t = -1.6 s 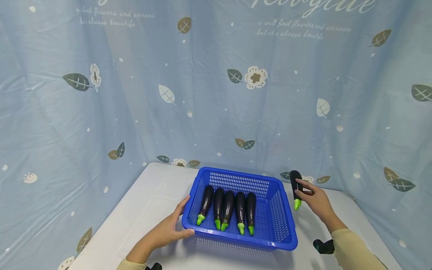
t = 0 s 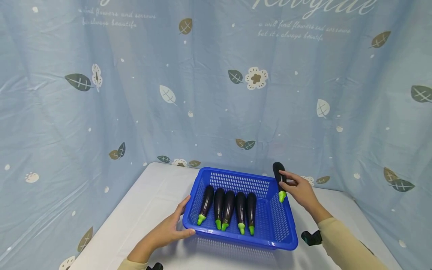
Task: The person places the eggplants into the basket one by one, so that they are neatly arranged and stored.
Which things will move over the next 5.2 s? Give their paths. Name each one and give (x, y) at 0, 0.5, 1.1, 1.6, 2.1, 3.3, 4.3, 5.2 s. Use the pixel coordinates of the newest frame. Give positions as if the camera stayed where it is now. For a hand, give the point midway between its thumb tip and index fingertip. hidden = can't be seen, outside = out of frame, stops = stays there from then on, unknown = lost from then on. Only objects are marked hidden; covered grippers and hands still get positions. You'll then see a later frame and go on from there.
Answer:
dark purple eggplant with green stem: (280, 181) (276, 179) (270, 184) (268, 189) (268, 195) (264, 202) (263, 208) (261, 212)
right hand: (281, 178) (276, 177) (270, 181) (268, 187) (266, 193) (261, 200) (259, 206) (257, 211)

